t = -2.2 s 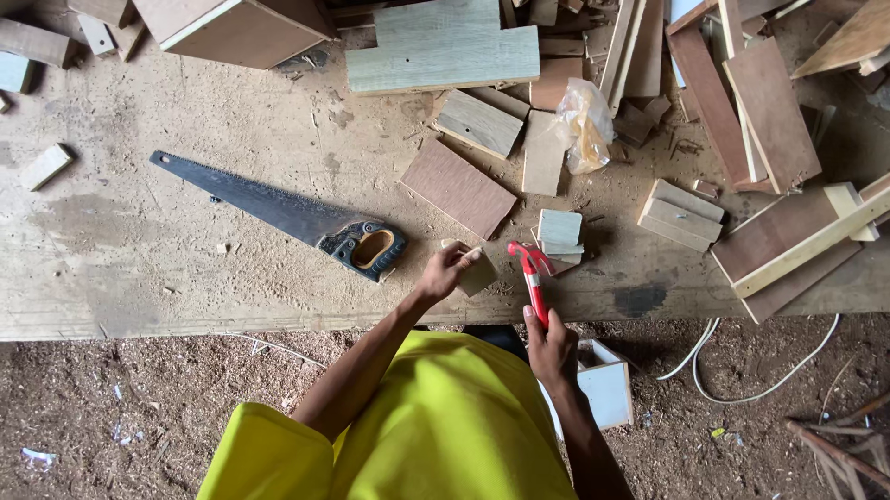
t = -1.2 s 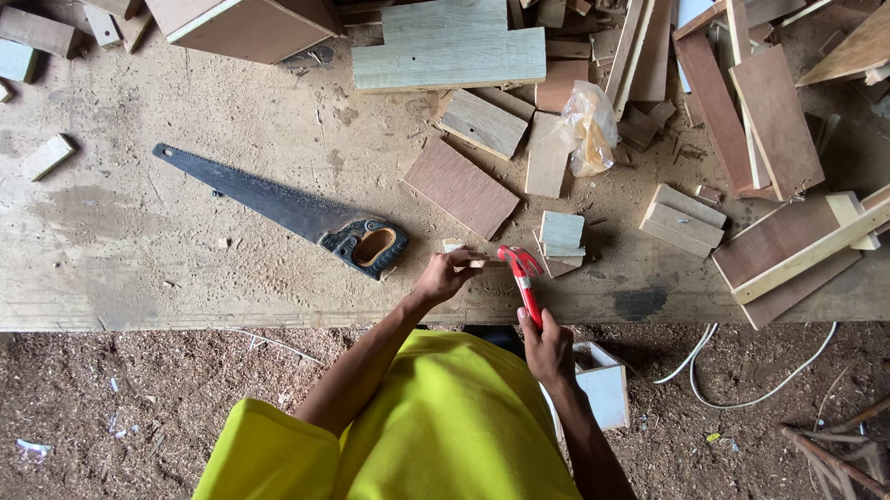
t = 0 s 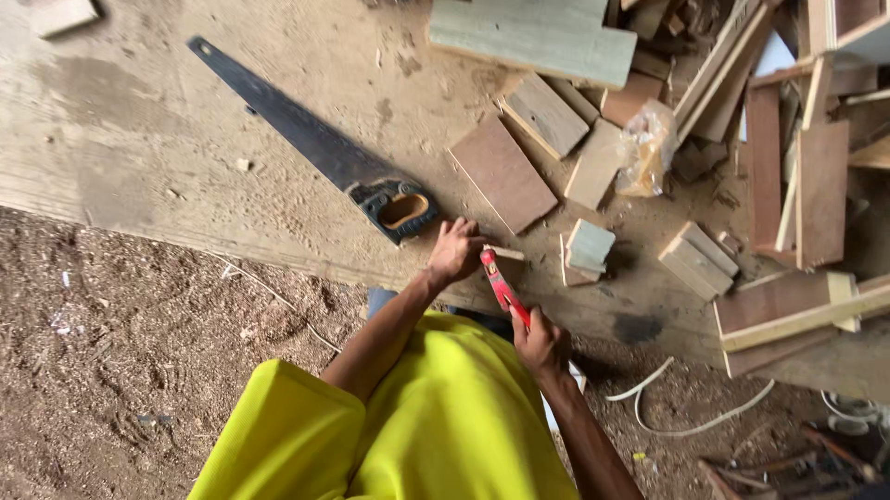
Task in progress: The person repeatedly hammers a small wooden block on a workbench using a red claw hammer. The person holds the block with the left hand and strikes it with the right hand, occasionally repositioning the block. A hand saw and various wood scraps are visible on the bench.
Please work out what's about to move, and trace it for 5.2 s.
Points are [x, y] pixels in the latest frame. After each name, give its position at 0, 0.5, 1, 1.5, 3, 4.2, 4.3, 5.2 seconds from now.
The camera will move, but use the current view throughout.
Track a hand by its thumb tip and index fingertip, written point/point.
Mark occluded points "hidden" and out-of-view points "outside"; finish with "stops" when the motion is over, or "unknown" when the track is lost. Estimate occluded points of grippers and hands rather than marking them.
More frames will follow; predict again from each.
red claw hammer: [503, 289] [509, 285] [506, 286] [549, 283] [550, 279] [524, 280] [550, 285] [546, 302]
small wooden block: [501, 254] [500, 261] [496, 260] [485, 243] [502, 249] [497, 249] [505, 250] [505, 262]
left hand: [481, 266]/[489, 253] [485, 264]/[489, 251] [487, 258]/[489, 249] [485, 249]/[480, 239] [492, 256]/[492, 243] [487, 259]/[488, 250] [490, 260]/[491, 248] [504, 283]/[501, 252]
right hand: [513, 313]/[525, 322] [513, 305]/[524, 309] [511, 306]/[521, 315] [543, 306]/[548, 321] [545, 304]/[549, 315] [524, 310]/[534, 320] [541, 310]/[547, 322] [543, 328]/[544, 340]

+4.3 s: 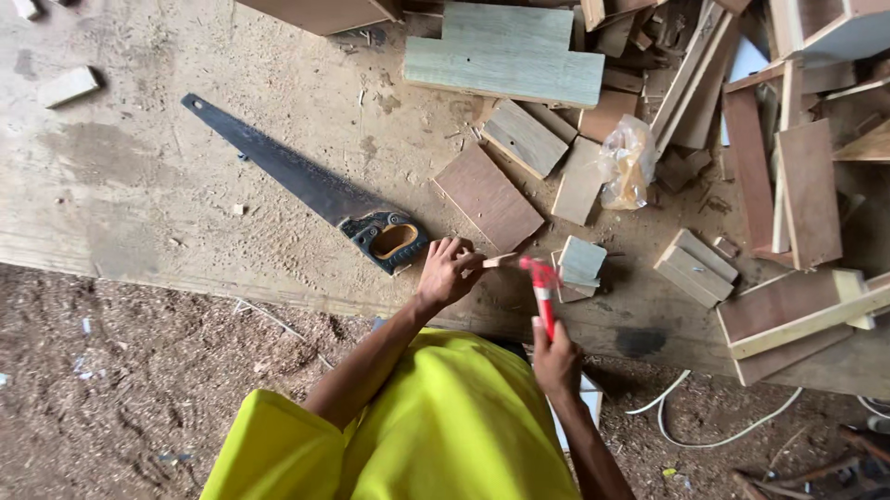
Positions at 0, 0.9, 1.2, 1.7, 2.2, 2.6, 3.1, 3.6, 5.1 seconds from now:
red claw hammer: [542, 294] [543, 311] [553, 314] [545, 303] [530, 289] [522, 280] [535, 271] [529, 275] [522, 290]
small wooden block: [495, 262] [499, 273] [505, 276] [489, 285] [491, 280] [487, 282] [492, 279] [490, 281] [493, 268]
left hand: [480, 273]/[481, 262] [498, 295]/[492, 265] [505, 298]/[506, 260] [473, 318]/[491, 285] [485, 324]/[498, 282] [489, 322]/[501, 276] [487, 324]/[499, 276] [489, 319]/[501, 270] [491, 290]/[493, 250]
right hand: [536, 320]/[543, 331] [541, 338]/[544, 349] [548, 337]/[542, 351] [539, 326]/[542, 339] [528, 312]/[531, 317] [522, 304]/[523, 314] [530, 297]/[531, 306] [523, 298]/[528, 308] [519, 315]/[519, 329]

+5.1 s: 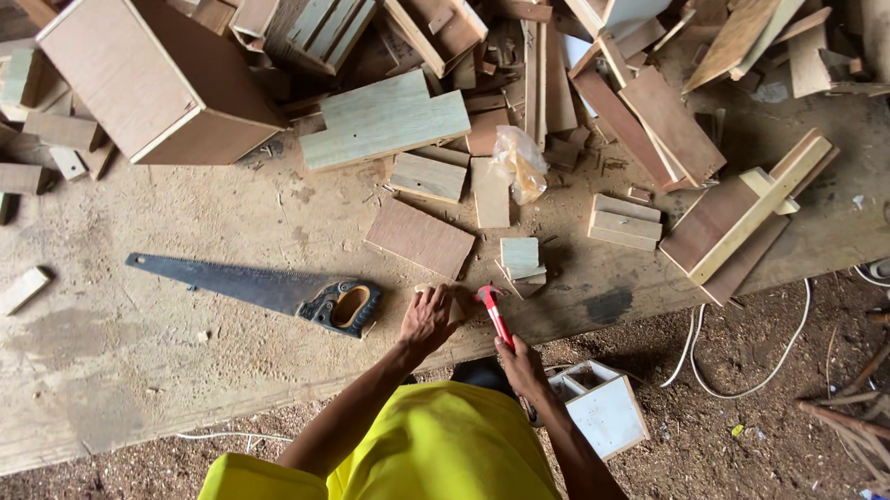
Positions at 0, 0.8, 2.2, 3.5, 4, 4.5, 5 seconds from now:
red claw hammer: [495, 317] [498, 321] [489, 321] [459, 241] [489, 257] [482, 261] [489, 264]
small wooden block: [455, 304] [462, 307] [530, 258] stops
reddish-brown rectangular plywood panel: [420, 237] [420, 237] [420, 237] [446, 256] [429, 285] [418, 305] [443, 345]
left hand: [463, 325]/[451, 289] [477, 323]/[458, 285] [448, 285]/[437, 297] [427, 260]/[416, 246] [393, 280]/[389, 286] [386, 320]/[379, 314] [391, 364]/[382, 341]
right hand: [499, 341]/[506, 356] [495, 346]/[503, 356] [490, 345]/[499, 343] [457, 278]/[462, 272] [489, 280]/[502, 270] [495, 291]/[500, 270] [480, 303]/[483, 306]

